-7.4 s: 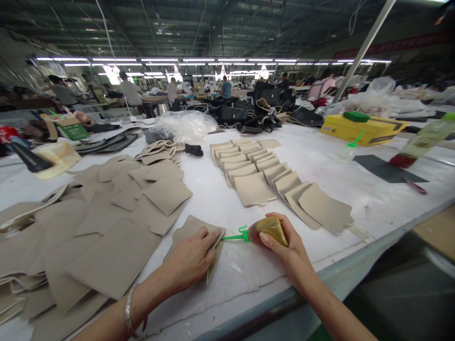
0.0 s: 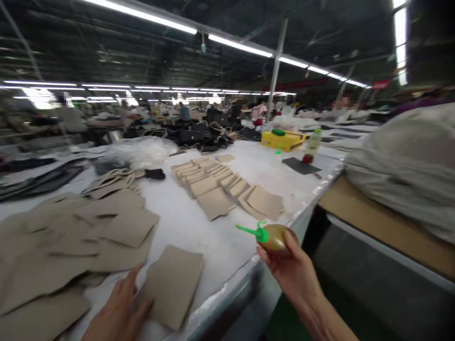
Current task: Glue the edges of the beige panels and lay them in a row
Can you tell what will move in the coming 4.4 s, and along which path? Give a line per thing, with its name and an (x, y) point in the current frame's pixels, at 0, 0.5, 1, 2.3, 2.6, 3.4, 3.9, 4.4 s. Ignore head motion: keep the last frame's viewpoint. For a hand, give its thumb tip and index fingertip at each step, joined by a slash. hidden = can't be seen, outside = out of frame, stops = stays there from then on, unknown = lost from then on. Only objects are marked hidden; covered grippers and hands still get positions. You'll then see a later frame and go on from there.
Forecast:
glue bottle with green nozzle: (274, 239) (258, 240) (252, 235) (206, 237) (212, 230) (210, 240) (211, 245) (213, 253)
beige panel: hidden (166, 281) (158, 274) (155, 266) stops
right hand: (278, 233)/(273, 227) (259, 234)/(255, 228) (252, 231)/(250, 224) (200, 245)/(202, 222) (205, 237)/(210, 216) (204, 245)/(209, 224) (204, 253)/(210, 231) (207, 260)/(211, 236)

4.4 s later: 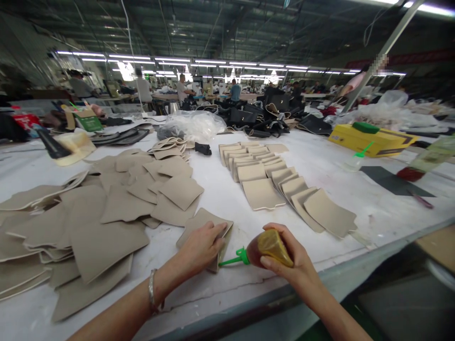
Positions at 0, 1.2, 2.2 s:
right hand: (262, 254)/(266, 230) (267, 248)/(273, 224) (265, 250)/(272, 228)

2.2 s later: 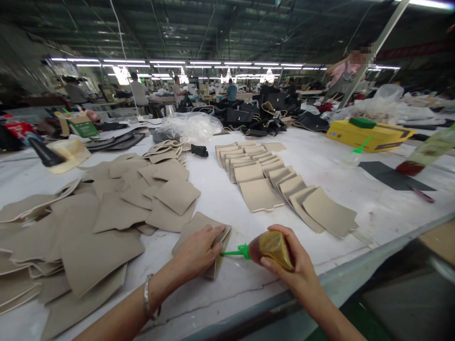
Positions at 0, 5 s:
beige panel: (202, 241) (259, 190)
beige panel: (178, 195) (215, 230)
left hand: (218, 241)/(227, 229) (208, 255)/(200, 226)

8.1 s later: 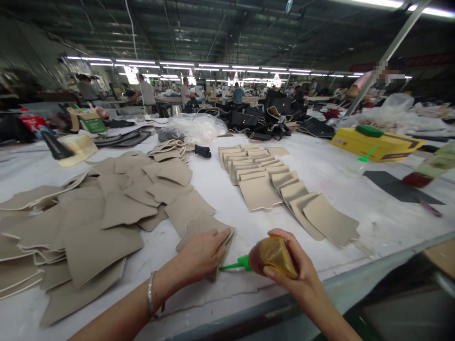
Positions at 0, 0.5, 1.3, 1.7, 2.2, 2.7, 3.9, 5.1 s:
glue bottle with green nozzle: (271, 258) (273, 258) (277, 246) (277, 235) (279, 238) (279, 243) (291, 274) hidden
beige panel: (205, 240) (205, 240) (204, 240) (204, 239) (204, 239) (204, 240) (206, 243) (263, 198)
left hand: (224, 245)/(232, 233) (224, 246)/(231, 234) (225, 244)/(233, 234) (224, 243)/(232, 232) (224, 243)/(233, 233) (223, 243)/(233, 233) (219, 240)/(225, 229) (280, 208)/(278, 220)
right hand: (264, 262)/(271, 235) (265, 269)/(272, 240) (269, 256)/(279, 230) (270, 242)/(280, 219) (270, 244)/(281, 222) (270, 247)/(283, 226) (298, 266)/(289, 251) unknown

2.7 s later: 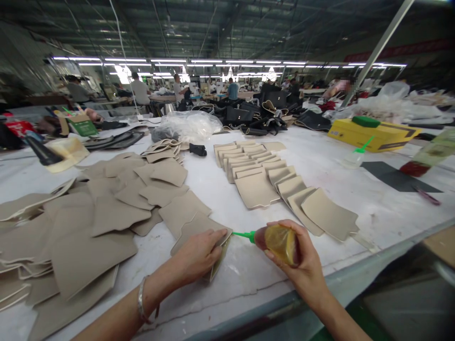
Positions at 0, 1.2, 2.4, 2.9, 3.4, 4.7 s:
glue bottle with green nozzle: (277, 242) (290, 275) hidden hidden (317, 268) (257, 245)
beige panel: (201, 242) (203, 245) (260, 196) (264, 204) stops
beige panel: (184, 210) (184, 210) (184, 210) (183, 214) (188, 250) (185, 244)
left hand: (219, 246)/(230, 234) (215, 242)/(222, 230) (277, 205)/(275, 218) (195, 227)/(190, 220) (200, 269)/(200, 255) (200, 254)/(215, 248)
right hand: (268, 247)/(280, 224) (296, 266)/(287, 250) unknown

